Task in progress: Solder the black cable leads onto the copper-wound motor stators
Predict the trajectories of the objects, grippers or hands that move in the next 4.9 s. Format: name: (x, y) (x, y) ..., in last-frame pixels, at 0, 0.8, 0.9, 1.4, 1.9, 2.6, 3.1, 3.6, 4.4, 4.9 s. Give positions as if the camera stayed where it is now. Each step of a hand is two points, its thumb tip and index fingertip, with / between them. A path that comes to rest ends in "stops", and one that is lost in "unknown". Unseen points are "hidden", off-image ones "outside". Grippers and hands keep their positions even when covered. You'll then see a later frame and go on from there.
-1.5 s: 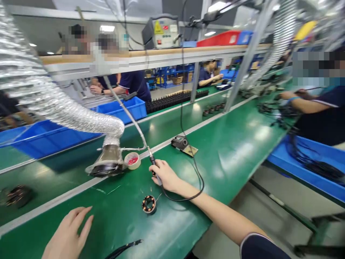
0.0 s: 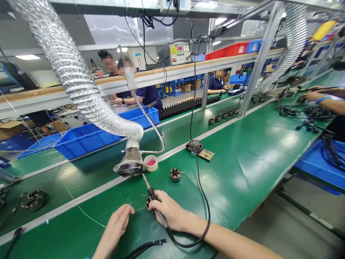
soldering iron: (155, 201) (155, 196) (155, 195) (154, 196) (153, 198) (154, 197) (153, 196) (153, 194) (154, 195) (154, 197)
thin solder wire: (86, 214) (96, 187) (98, 184) (115, 172) stops
left hand: (133, 206)/(135, 216) (140, 205)/(137, 214) (140, 204)/(138, 213) (140, 196)/(138, 205) (143, 193)/(143, 203) (144, 191)/(142, 197) (141, 195)/(139, 200) (136, 215)/(139, 225) (142, 198)/(140, 209) (133, 216)/(132, 219)
right hand: (159, 212)/(150, 210) (154, 210)/(149, 202) (153, 211)/(149, 202) (153, 212)/(148, 203) (151, 212)/(148, 203) (153, 213)/(149, 204) (151, 209)/(147, 204) (149, 209)/(146, 203) (148, 210)/(145, 203) (150, 219)/(147, 202)

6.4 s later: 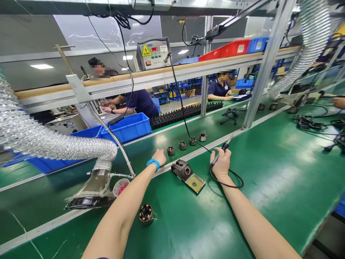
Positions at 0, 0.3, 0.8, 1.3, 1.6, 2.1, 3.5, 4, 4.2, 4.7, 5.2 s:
copper-wound motor stator: (171, 150) (171, 150) (166, 154) (162, 157) (161, 167) (168, 203) stops
copper-wound motor stator: (192, 142) (192, 142) (192, 142) (192, 142) (192, 142) (192, 142) (166, 155) (169, 180) (174, 190) stops
left hand: (166, 156)/(164, 153) (161, 158)/(160, 153) (167, 158)/(165, 154) (164, 159)/(161, 157) (161, 169)/(160, 168) (168, 176)/(166, 182) (168, 159)/(165, 157) (171, 178)/(167, 183) (176, 188)/(167, 194) (174, 156)/(171, 154) (167, 158)/(164, 155)

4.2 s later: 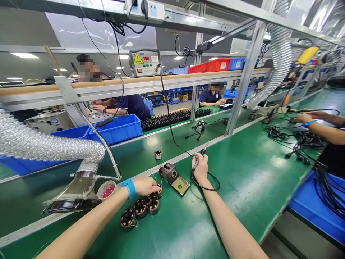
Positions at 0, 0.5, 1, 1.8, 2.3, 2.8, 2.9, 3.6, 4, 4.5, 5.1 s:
soldering iron: (199, 157) (200, 156) (200, 157) (199, 157) (194, 168) (177, 194) (169, 202) outside outside outside outside
left hand: (159, 188)/(152, 195) (161, 158)/(159, 156) (154, 160)/(152, 157) (128, 202)/(130, 205) (38, 251)/(41, 243) outside outside outside outside outside outside
right hand: (195, 158)/(194, 155) (195, 158)/(195, 155) (195, 158)/(194, 155) (192, 159)/(193, 156) (187, 169)/(189, 166) (168, 195)/(170, 192) (161, 203)/(162, 199) outside outside outside outside

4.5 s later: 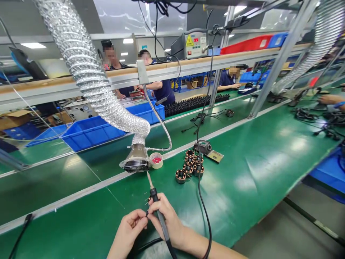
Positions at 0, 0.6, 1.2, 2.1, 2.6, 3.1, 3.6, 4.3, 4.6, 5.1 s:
soldering iron: (157, 206) (160, 203) (161, 200) (157, 204) (158, 202) (158, 200) (158, 202) (163, 193) (164, 195) (162, 196)
black power cable: (141, 248) (160, 238) (129, 249) outside (147, 237) (149, 236) (151, 236) outside outside outside
thin solder wire: (102, 183) (104, 178) (101, 182) (103, 182) (111, 183) (110, 186) (112, 184) (100, 177) stops
left hand: (148, 216)/(146, 224) (150, 211)/(148, 220) (147, 210)/(145, 217) (145, 210)/(146, 215) (153, 215)/(152, 225) (149, 214)/(150, 222) (148, 214)/(149, 221) (140, 196)/(139, 200) stops
right hand: (153, 216)/(149, 214) (155, 212)/(152, 209) (154, 212)/(154, 209) (150, 212)/(148, 211) (150, 208)/(147, 205) (149, 210)/(148, 207) (151, 210)/(148, 207) (158, 193)/(154, 182) (160, 193)/(154, 192) (156, 195)/(152, 195)

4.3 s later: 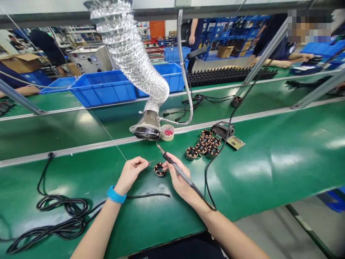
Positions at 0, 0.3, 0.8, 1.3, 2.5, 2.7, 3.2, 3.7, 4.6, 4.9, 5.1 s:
soldering iron: (175, 166) (175, 168) (173, 169) (173, 169) (156, 162) (154, 161) (154, 163) (157, 165) (160, 162) stops
right hand: (169, 165)/(167, 154) (171, 165)/(165, 163) (167, 166)/(162, 165) (170, 166)/(165, 164) (155, 166)/(146, 157) (153, 166)/(143, 157) (152, 166)/(144, 159) (154, 168)/(148, 162) (156, 167)/(152, 159) (156, 167)/(153, 159) (158, 164)/(155, 157)

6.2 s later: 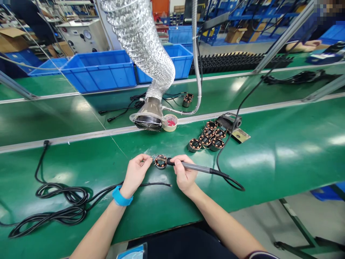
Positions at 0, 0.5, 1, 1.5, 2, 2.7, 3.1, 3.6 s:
soldering iron: (181, 163) (181, 164) (163, 158) (162, 159) (162, 160) (168, 156) (167, 157) (165, 163)
copper-wound motor stator: (161, 162) (161, 162) (157, 162) (154, 162) (154, 163) (161, 161) (159, 161) (159, 164)
black power cable: (71, 206) (71, 206) (70, 206) (68, 207) (69, 207) (69, 207) (70, 207) (154, 188)
left hand: (153, 158)/(152, 162) (153, 158)/(152, 161) (154, 158)/(153, 162) (154, 160)/(154, 164) (153, 160)/(153, 165) (152, 160)/(153, 163) (154, 162)/(154, 165) (152, 165)/(149, 163)
right hand: (176, 160)/(170, 161) (175, 160)/(170, 162) (159, 160)/(154, 152) (158, 161)/(153, 154) (158, 163)/(153, 155) (161, 161)/(160, 152) (161, 162)/(160, 153) (155, 171)/(159, 156)

